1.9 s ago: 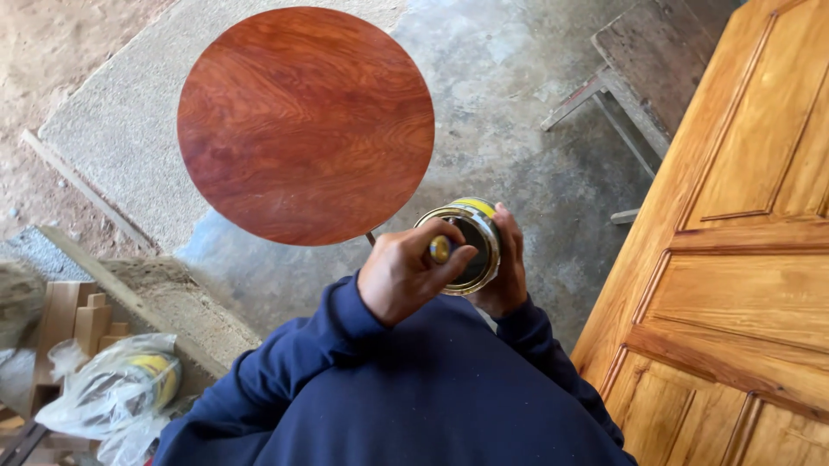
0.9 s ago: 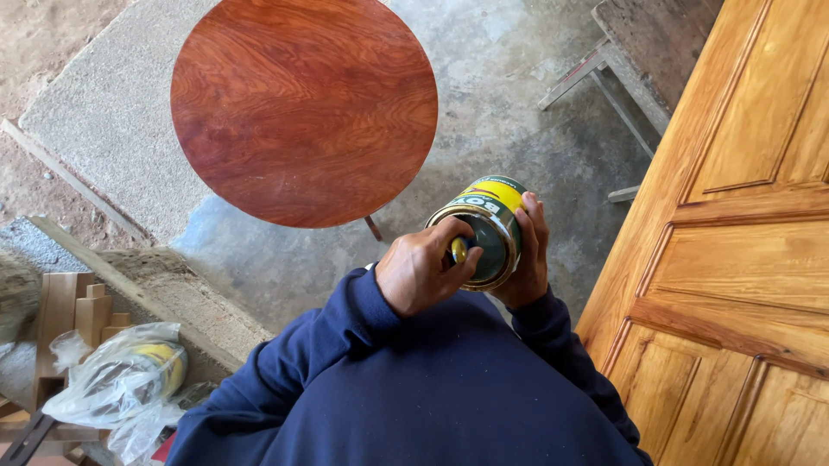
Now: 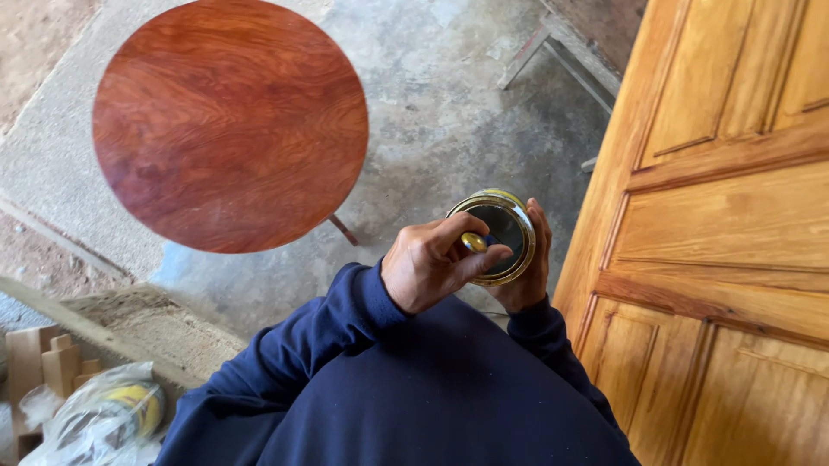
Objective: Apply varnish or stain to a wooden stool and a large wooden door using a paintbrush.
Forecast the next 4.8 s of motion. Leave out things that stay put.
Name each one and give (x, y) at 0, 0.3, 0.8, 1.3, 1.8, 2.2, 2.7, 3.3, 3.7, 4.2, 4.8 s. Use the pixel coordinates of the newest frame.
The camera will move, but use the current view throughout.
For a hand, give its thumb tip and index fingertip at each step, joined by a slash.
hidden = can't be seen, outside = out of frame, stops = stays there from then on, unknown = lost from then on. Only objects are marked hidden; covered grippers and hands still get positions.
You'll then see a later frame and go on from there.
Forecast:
paintbrush with blue and yellow handle: (481, 242) (526, 245) (479, 289) (460, 356) (438, 386) (420, 363) (419, 352) (412, 388) (403, 359) (413, 367) (414, 371)
open yellow and green varnish can: (494, 237) (526, 250) (479, 287) (465, 349) (468, 376) (452, 357) (452, 356) (464, 368) (472, 369) (466, 377) (465, 383)
left hand: (502, 261)/(483, 234) (546, 259)/(527, 237) (476, 303)/(477, 283) (441, 365)/(459, 356) (410, 401)/(424, 393) (395, 377)/(406, 372) (391, 366)/(404, 362) (372, 372)/(394, 398) (361, 367)/(364, 360) (372, 359)/(408, 344) (374, 358)/(414, 351)
right hand: (462, 264)/(531, 216) (490, 274)/(570, 233) (438, 301)/(526, 302) (421, 349)/(510, 384) (426, 373)/(509, 411) (414, 355)/(494, 386) (412, 351)/(491, 379) (412, 370)/(497, 393) (434, 369)/(516, 410) (427, 374)/(508, 419) (425, 381)/(501, 433)

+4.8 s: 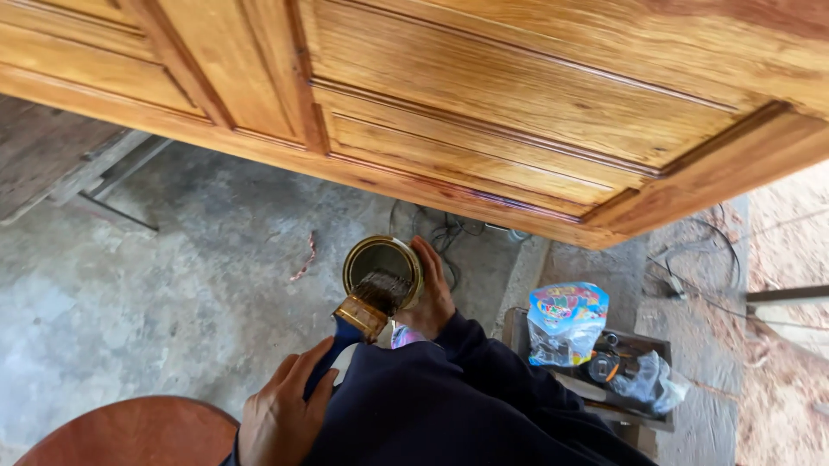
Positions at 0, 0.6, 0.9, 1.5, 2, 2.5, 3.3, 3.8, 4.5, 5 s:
paintbrush with blue and yellow handle: (347, 333) (350, 332) (350, 332) (387, 288) (513, 241) (599, 208) (586, 198) (681, 141) (546, 103) (386, 70)
open yellow and green varnish can: (383, 276) (392, 278) (394, 279) (442, 259) (543, 225) (593, 206) (582, 254) (604, 298) (554, 273) (481, 264)
left hand: (334, 373)/(329, 335) (336, 371)/(331, 336) (336, 370)/(331, 332) (373, 315)/(370, 285) (493, 254)/(505, 268) (579, 214)/(598, 239) (569, 191)/(576, 221) (671, 146)/(682, 166) (531, 120)/(546, 136) (372, 88)/(396, 102)
right hand: (390, 311)/(417, 243) (389, 319)/(425, 247) (391, 324)/(428, 250) (424, 303)/(478, 240) (529, 245)/(572, 212) (636, 224)/(619, 199) (585, 268)/(584, 249) (562, 307)/(616, 305) (517, 290)/(568, 274) (449, 286)/(498, 263)

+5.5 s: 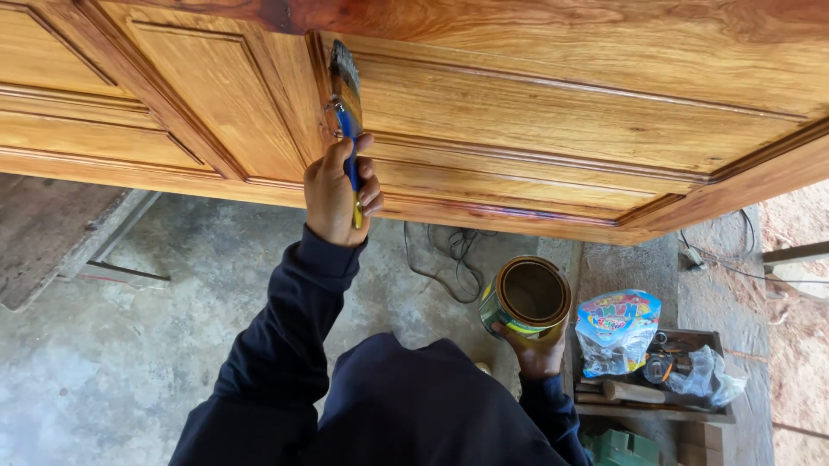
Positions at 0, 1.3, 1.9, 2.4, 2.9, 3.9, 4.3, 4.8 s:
paintbrush with blue and yellow handle: (347, 122) (824, 183) (746, 165) (749, 173) (737, 152) (426, 120) (346, 113) (352, 132)
open yellow and green varnish can: (527, 298) (673, 362) (678, 372) (678, 371) (663, 359) (539, 314) (512, 303) (516, 303)
left hand: (345, 141)/(372, 140) (828, 200)/(820, 223) (759, 186)/(756, 200) (760, 197)/(740, 209) (732, 173)/(738, 178) (425, 145)/(444, 141) (344, 140)/(367, 135) (356, 153)/(374, 143)
right hand: (498, 328)/(542, 296) (645, 376)/(693, 363) (646, 385)/(695, 375) (647, 386)/(695, 374) (631, 377)/(680, 361) (513, 337)/(555, 312) (486, 331)/(527, 301) (492, 334)/(532, 298)

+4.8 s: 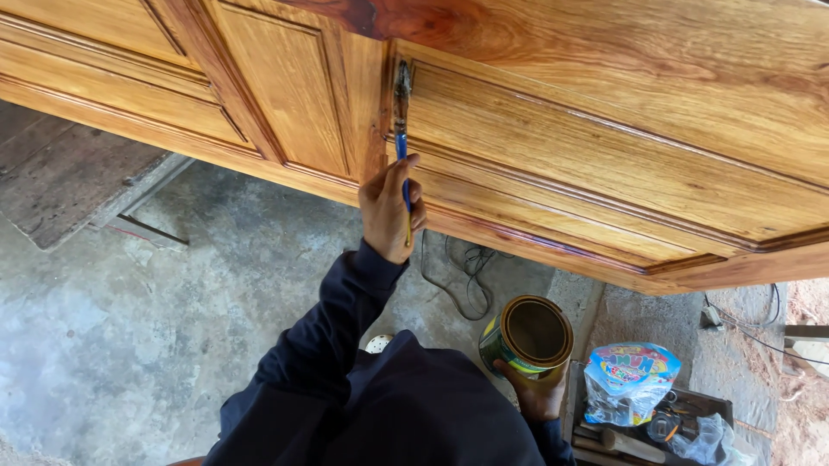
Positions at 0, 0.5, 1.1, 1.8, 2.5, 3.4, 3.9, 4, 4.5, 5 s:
paintbrush with blue and yellow handle: (402, 142) (566, 200) (489, 179) (636, 282) outside (761, 283) outside outside (780, 273) (663, 247)
open yellow and green varnish can: (528, 337) (591, 373) (573, 357) (620, 405) (686, 457) (692, 450) (676, 438) (677, 438) (672, 450) (655, 437)
left hand: (402, 163)/(420, 157) (569, 219)/(578, 219) (487, 204)/(497, 200) (633, 307)/(633, 308) outside (776, 302)/(765, 311) outside outside (782, 294)/(779, 302) (660, 269)/(662, 276)
right hand: (500, 364)/(546, 334) (560, 397)/(601, 369) (544, 379)/(595, 353) (581, 421)/(637, 402) outside/(701, 464) (661, 461)/(703, 452) (646, 451)/(691, 444) (645, 453)/(690, 445) (642, 463)/(687, 453) (624, 456)/(669, 445)

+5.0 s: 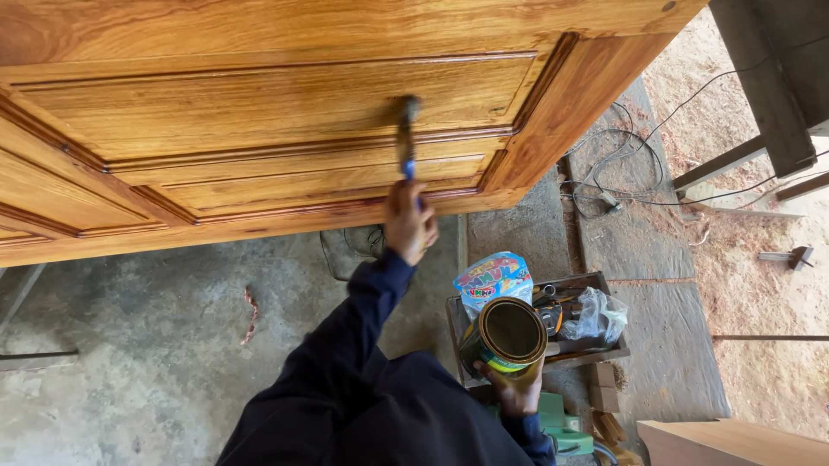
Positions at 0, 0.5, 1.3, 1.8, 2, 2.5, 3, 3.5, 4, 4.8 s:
paintbrush with blue and yellow handle: (408, 163) (438, 154) (363, 167) (261, 174) (392, 166) (500, 156) (349, 169) (174, 187) (31, 188) (73, 200)
open yellow and green varnish can: (505, 337) (508, 331) (468, 329) (463, 330) (487, 328) (516, 337) (456, 320) (377, 318) (323, 308) (308, 319)
left hand: (414, 185)/(424, 190) (449, 172)/(456, 179) (364, 186)/(375, 198) (288, 195)/(295, 198) (407, 179)/(414, 186) (504, 173)/(509, 190) (348, 182)/(362, 197) (178, 205)/(202, 218) (26, 210)/(65, 221) (67, 217)/(97, 231)
right hand: (481, 366)/(520, 338) (484, 360)/(523, 327) (444, 359)/(478, 328) (442, 363)/(476, 326) (463, 359)/(500, 324) (491, 363)/(534, 335) (433, 350)/(468, 317) (359, 353)/(392, 313) (307, 347)/(338, 298) (287, 358)/(324, 310)

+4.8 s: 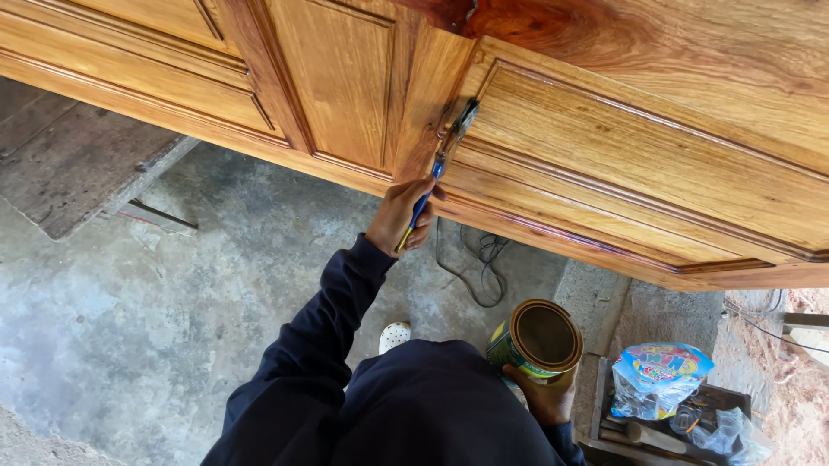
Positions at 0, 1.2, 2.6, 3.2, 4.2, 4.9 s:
paintbrush with blue and yellow handle: (439, 166) (613, 222) (585, 244) (469, 147) (577, 162) (750, 214)
open yellow and green varnish can: (538, 340) (620, 376) (590, 355) (573, 348) (647, 357) (689, 380)
left hand: (428, 178)/(441, 200) (607, 238)/(618, 251) (570, 271)/(578, 253) (461, 175)/(479, 163) (574, 178)/(583, 182) (745, 235)/(755, 237)
right hand: (508, 368)/(553, 338) (593, 399)/(633, 373) (562, 377)/(613, 350) (543, 369)/(591, 342) (620, 380)/(667, 346) (664, 402)/(704, 374)

